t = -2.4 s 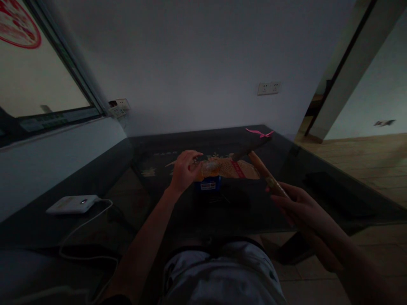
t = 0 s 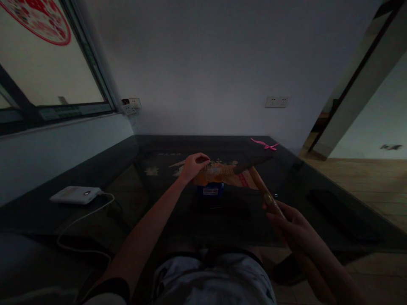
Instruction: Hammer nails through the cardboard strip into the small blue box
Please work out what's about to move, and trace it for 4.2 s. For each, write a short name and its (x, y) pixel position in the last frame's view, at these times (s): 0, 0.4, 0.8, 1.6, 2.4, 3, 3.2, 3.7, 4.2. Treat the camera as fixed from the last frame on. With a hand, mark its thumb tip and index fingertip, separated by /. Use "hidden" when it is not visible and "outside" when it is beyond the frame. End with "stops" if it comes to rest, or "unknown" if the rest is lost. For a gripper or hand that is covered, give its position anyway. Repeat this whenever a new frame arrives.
wooden-handled hammer: (266, 193) (254, 186) (243, 170) (231, 167) (232, 167) (235, 167) (244, 167) (266, 182) (274, 189)
left hand: (209, 162)/(209, 161) (210, 165)/(209, 164) (209, 166)/(210, 165) (210, 168)/(209, 167) (210, 169)/(210, 167) (210, 169)/(210, 167) (210, 169)/(211, 164) (219, 194)/(222, 192) (215, 210)/(215, 208)
right hand: (265, 213)/(262, 208) (253, 207)/(250, 202) (242, 186)/(240, 181) (235, 180)/(238, 181) (236, 182)/(235, 181) (236, 183)/(235, 181) (244, 182)/(244, 182) (269, 203)/(264, 198) (277, 212)/(272, 207)

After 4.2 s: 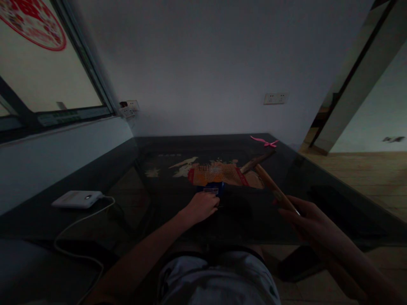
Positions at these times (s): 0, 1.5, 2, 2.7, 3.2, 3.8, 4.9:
wooden-handled hammer: (273, 187) (264, 188) (256, 186) (244, 164) (236, 166) (234, 164) (236, 169)
left hand: (216, 210)/(215, 207) (208, 162)/(208, 156) (213, 165)/(215, 164) (213, 167)/(213, 166) stops
right hand: (277, 210)/(272, 205) (266, 208)/(262, 203) (260, 208)/(255, 203) (244, 179)/(242, 178) (239, 181)/(239, 180) (240, 179)/(239, 180) (242, 184)/(238, 181)

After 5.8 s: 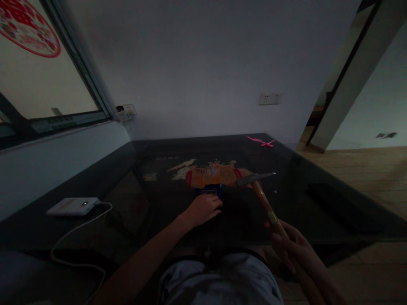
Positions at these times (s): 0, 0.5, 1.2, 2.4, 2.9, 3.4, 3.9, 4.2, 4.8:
wooden-handled hammer: (266, 206) (268, 205) (266, 204) (243, 165) (243, 162) (239, 160) (236, 164) (238, 161) (236, 169)
left hand: (220, 212)/(220, 208) (218, 205)/(218, 208) (214, 163)/(215, 163) (215, 167)/(214, 166) (215, 168)/(214, 167) (215, 168)/(213, 167) stops
right hand: (272, 230)/(266, 224) (274, 234)/(266, 225) (269, 229)/(263, 222) (242, 180)/(239, 177) (245, 176)/(244, 176) (244, 177)/(245, 178) (244, 179)/(244, 179) (245, 178)/(246, 179) (244, 182)/(243, 182)

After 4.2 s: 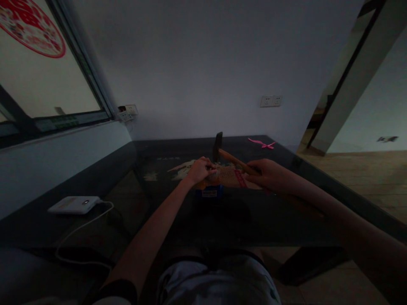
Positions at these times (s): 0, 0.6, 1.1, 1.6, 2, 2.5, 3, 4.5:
wooden-handled hammer: (238, 164) (236, 171) (238, 168) (271, 177) (283, 187) (279, 187) (263, 177) (243, 167)
left hand: (216, 172)/(213, 171) (216, 173)/(213, 171) (216, 172)/(213, 171) (203, 169)/(204, 166) (219, 208)/(220, 207) (224, 211)/(229, 210) (219, 163)/(219, 162) (220, 170)/(218, 168)
right hand: (245, 180)/(246, 181) (244, 184)/(243, 184) (246, 184)/(244, 184) (275, 198)/(272, 195) (289, 209)/(284, 203) (284, 209)/(278, 202) (265, 194)/(260, 190) (248, 183)/(248, 184)

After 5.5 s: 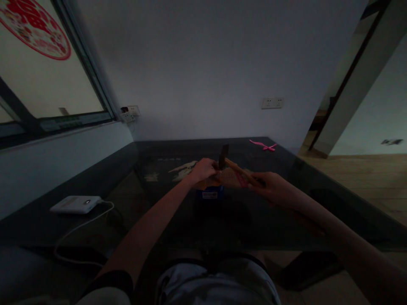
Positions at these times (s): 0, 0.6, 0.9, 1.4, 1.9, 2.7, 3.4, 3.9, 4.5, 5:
wooden-handled hammer: (243, 173) (246, 169) (248, 171) (239, 170) (236, 172) (232, 170) (227, 171) (226, 172) (224, 171) (223, 169)
left hand: (219, 172)/(219, 170) (220, 171)/(218, 169) (217, 171)/(217, 167) (214, 170)/(215, 168) (216, 171)/(215, 170) (210, 171)/(211, 169) (207, 171)/(207, 168) (208, 172)/(207, 170) (205, 171)/(204, 170) (205, 172)/(204, 170)
right hand: (248, 187)/(246, 186) (251, 185)/(252, 186) (251, 186)/(251, 187) (242, 185)/(239, 183) (241, 187)/(236, 182) (235, 185)/(231, 181) (230, 184)/(228, 184) (231, 187)/(228, 186) (227, 185)/(227, 185) (226, 185)/(225, 183)

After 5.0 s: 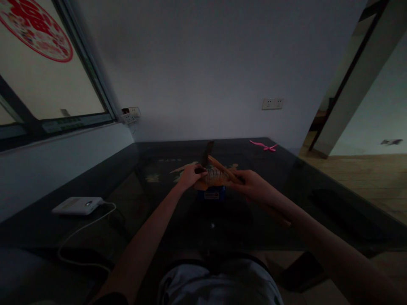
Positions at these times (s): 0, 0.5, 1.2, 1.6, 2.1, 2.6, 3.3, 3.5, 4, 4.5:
wooden-handled hammer: (225, 170) (221, 170) (220, 173) (219, 173) (222, 173) (222, 172) (219, 171) (219, 171) (224, 169) (279, 179)
left hand: (206, 173)/(206, 171) (200, 171)/(200, 169) (201, 172)/(202, 172) (201, 172)/(202, 172) (200, 170)/(202, 169) (200, 170)/(202, 169) (201, 172)/(202, 173) (201, 172)/(202, 173) (201, 172)/(202, 172) (184, 177)/(184, 170)
right hand: (229, 186)/(228, 185) (225, 185)/(222, 183) (225, 189)/(225, 189) (225, 189)/(226, 190) (226, 188)/(228, 189) (226, 187)/(229, 189) (224, 185)/(221, 184) (225, 186)/(222, 184) (227, 185)/(224, 182) (273, 191)/(269, 185)

